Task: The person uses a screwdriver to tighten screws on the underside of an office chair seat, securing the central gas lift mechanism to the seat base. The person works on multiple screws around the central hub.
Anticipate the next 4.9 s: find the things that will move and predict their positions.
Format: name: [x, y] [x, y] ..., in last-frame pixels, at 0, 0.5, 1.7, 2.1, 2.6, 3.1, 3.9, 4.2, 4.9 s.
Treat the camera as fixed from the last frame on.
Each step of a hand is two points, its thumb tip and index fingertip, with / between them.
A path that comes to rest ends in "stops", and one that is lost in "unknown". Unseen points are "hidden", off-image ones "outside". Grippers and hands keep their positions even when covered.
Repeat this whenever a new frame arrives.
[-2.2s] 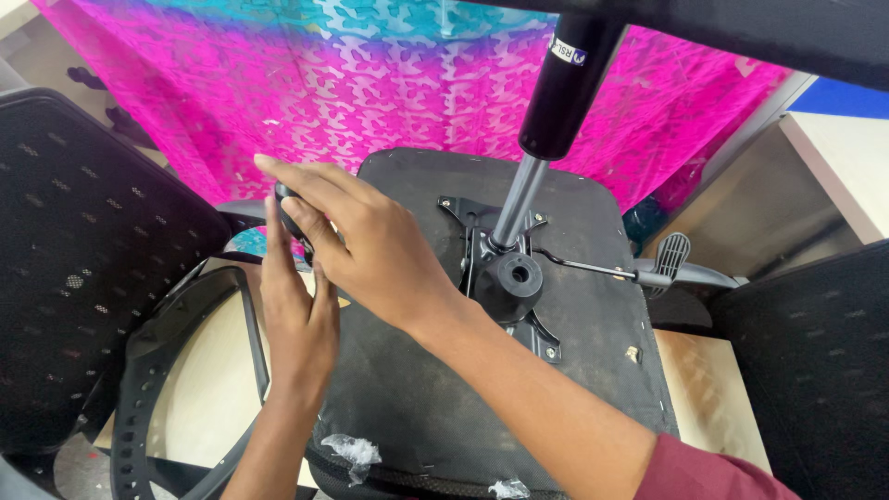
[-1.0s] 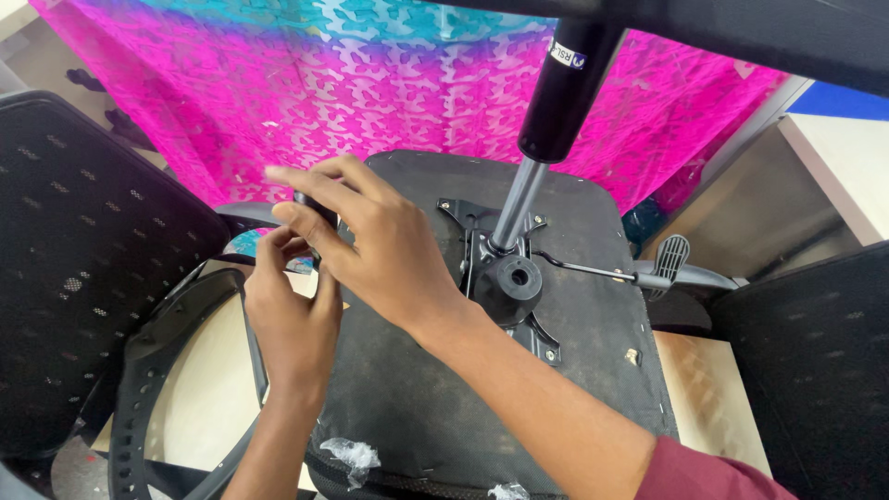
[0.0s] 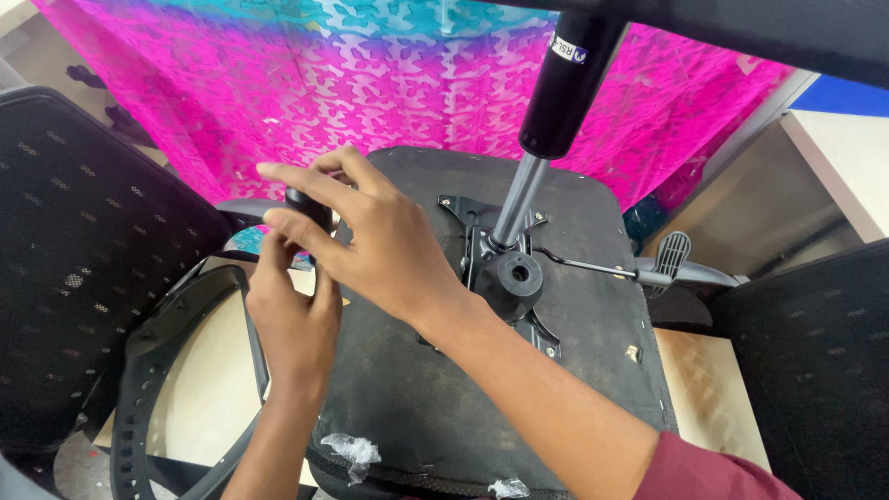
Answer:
left hand: [329, 251]/[293, 216] [331, 250]/[280, 206] [325, 257]/[298, 232] [329, 253]/[283, 210] [327, 258]/[269, 216] [325, 258]/[299, 229] [332, 252]/[294, 214] [330, 249]/[301, 216] [357, 293]/[307, 253]
right hand: [276, 228]/[268, 175] [287, 207]/[266, 156] [272, 217]/[254, 169] [273, 217]/[261, 169] [282, 244]/[270, 202] [276, 221]/[253, 165] [283, 218]/[257, 172] [296, 216]/[272, 161] [275, 218]/[284, 167]

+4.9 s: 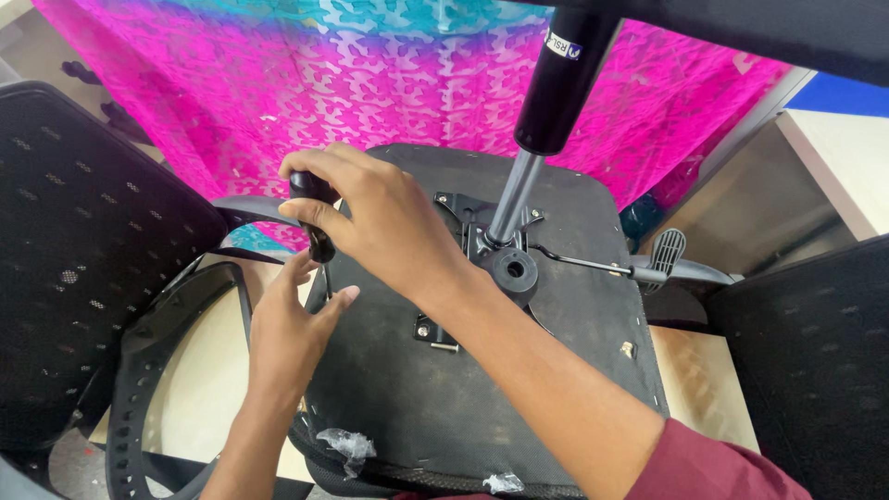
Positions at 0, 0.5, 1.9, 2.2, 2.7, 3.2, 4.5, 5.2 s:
black-handled screwdriver: [320, 236] [346, 234] [440, 171] [440, 175] [443, 175] [443, 177] [387, 148] [352, 148]
small silver screw: [444, 347] [444, 347] hidden [343, 201] [359, 201] [361, 205] [353, 213] [355, 214]
left hand: [357, 290]/[307, 250] [430, 330]/[417, 331] [382, 281]/[377, 272] [349, 205]/[344, 196] [362, 210]/[353, 204] [362, 205]/[355, 204] [358, 213]/[355, 200] [383, 188]/[336, 139]
right hand: [276, 213]/[285, 163] [317, 213]/[350, 176] [480, 146]/[494, 136] [472, 150]/[491, 139] [472, 150]/[491, 141] [469, 152]/[487, 142] [379, 117]/[394, 95] [329, 108]/[324, 73]

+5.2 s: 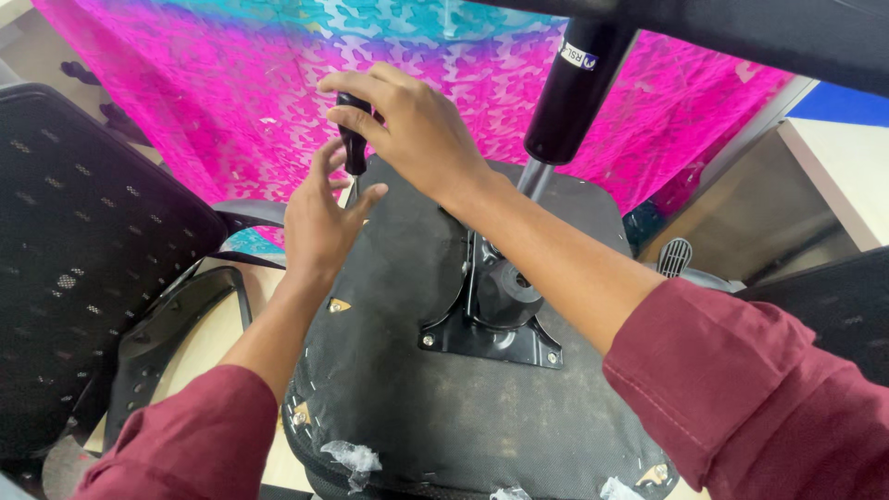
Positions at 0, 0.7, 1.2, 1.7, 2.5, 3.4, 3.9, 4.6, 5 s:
left hand: [385, 192]/[338, 143] [369, 156]/[332, 132] [367, 141]/[347, 107] [369, 164]/[340, 139] [370, 163]/[355, 141] [368, 165]/[349, 144] [383, 176]/[346, 139] [380, 176]/[350, 151] [370, 166]/[348, 144]
right hand: [334, 114]/[328, 79] [341, 122]/[341, 93] [337, 110]/[321, 61] [342, 119]/[335, 90] [343, 121]/[324, 80] [346, 114]/[336, 64] [344, 134]/[345, 108] [357, 139]/[353, 108] [344, 127]/[334, 66]

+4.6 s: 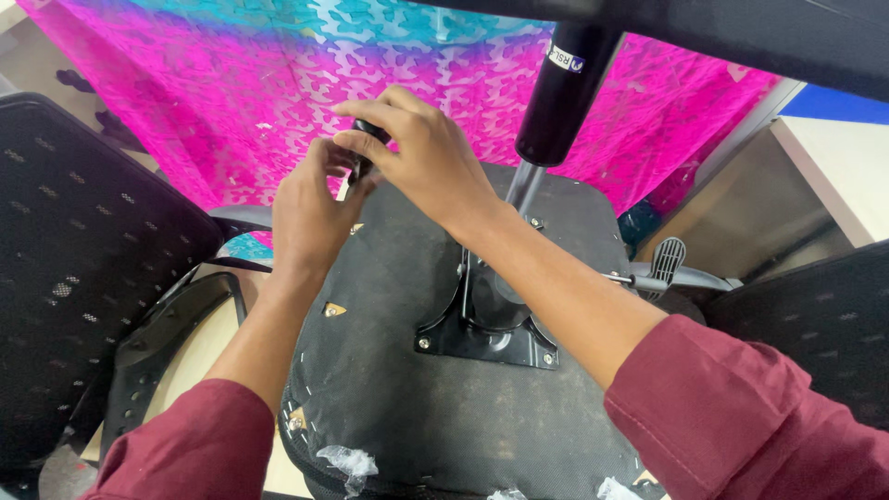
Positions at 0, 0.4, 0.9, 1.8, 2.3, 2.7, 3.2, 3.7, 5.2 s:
left hand: [372, 179]/[341, 154] [362, 169]/[339, 148] [361, 181]/[319, 136] [366, 173]/[345, 148] [372, 179]/[341, 162] [371, 170]/[349, 154] [370, 173]/[352, 151] [370, 183]/[340, 167] [373, 183]/[343, 168]
right hand: [348, 142]/[343, 111] [334, 131]/[323, 70] [322, 151]/[313, 121] [336, 138]/[319, 82] [351, 145]/[354, 117] [358, 128]/[351, 92] [346, 142]/[338, 102] [346, 146]/[349, 115] [347, 147]/[350, 114]

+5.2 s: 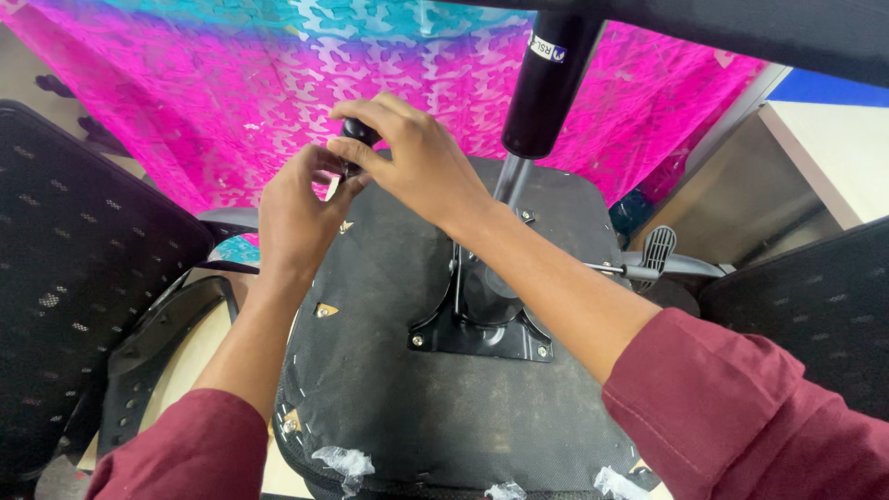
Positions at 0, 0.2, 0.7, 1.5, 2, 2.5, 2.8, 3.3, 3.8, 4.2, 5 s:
left hand: [365, 183]/[334, 169] [359, 174]/[338, 155] [365, 186]/[329, 160] [356, 177]/[332, 151] [362, 170]/[340, 139] [364, 178]/[327, 142] [373, 184]/[329, 132] [361, 170]/[343, 140] [372, 184]/[335, 134] [369, 182]/[336, 143] [368, 177]/[336, 145]
right hand: [336, 148]/[339, 114] [337, 146]/[325, 102] [334, 152]/[338, 121] [342, 132]/[339, 97] [326, 140]/[304, 108] [333, 148]/[328, 118] [332, 140]/[327, 114] [339, 137]/[331, 87] [341, 151]/[339, 120] [336, 152]/[337, 130] [344, 150]/[343, 116]

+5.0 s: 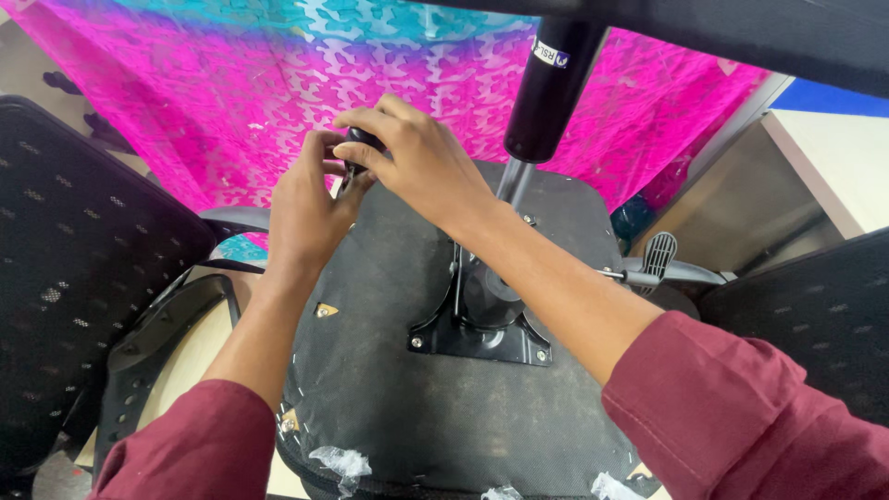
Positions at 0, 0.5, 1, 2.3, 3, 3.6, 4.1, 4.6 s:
left hand: [370, 178]/[339, 147] [369, 166]/[346, 134] [374, 171]/[353, 133] [367, 185]/[340, 170] [377, 181]/[343, 147] [375, 182]/[351, 158] [370, 183]/[358, 161] [373, 186]/[337, 145]
right hand: [347, 152]/[347, 119] [354, 137]/[344, 86] [355, 143]/[342, 102] [349, 150]/[353, 108] [359, 149]/[355, 131] [353, 151]/[349, 106] [348, 149]/[338, 98] [348, 155]/[349, 122]

